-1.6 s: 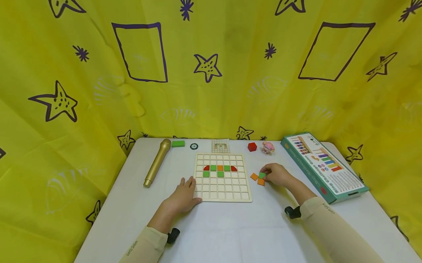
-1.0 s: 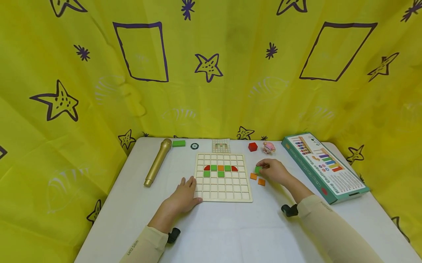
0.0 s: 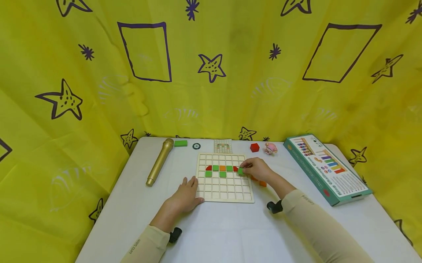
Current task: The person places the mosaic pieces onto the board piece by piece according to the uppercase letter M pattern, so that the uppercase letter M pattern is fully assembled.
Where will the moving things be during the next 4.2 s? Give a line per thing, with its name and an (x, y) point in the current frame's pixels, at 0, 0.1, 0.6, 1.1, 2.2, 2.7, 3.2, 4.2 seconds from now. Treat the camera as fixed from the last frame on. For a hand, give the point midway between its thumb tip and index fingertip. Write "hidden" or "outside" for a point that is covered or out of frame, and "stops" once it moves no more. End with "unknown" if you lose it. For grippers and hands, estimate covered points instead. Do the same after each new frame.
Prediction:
right hand: (244, 170) (243, 171) (241, 174) (240, 175) (250, 175) (258, 177) (264, 180) (265, 183)

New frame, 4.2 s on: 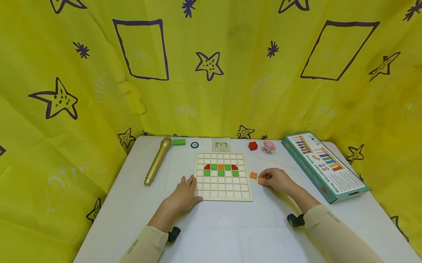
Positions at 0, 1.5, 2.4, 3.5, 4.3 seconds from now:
orange square mosaic tile: (261, 180) (237, 172) (217, 173) (206, 179) (206, 179)
right hand: (263, 181) (239, 171) (220, 173) (209, 178) (209, 177)

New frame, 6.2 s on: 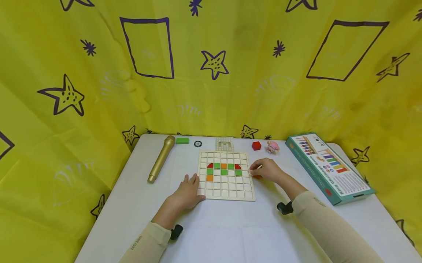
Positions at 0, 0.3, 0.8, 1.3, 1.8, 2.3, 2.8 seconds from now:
orange square mosaic tile: (256, 176) (256, 176) (256, 174) (256, 174) (251, 172) (242, 176) (238, 178)
right hand: (253, 171) (257, 174) (258, 175) (259, 174) (254, 170) (245, 175) (242, 178)

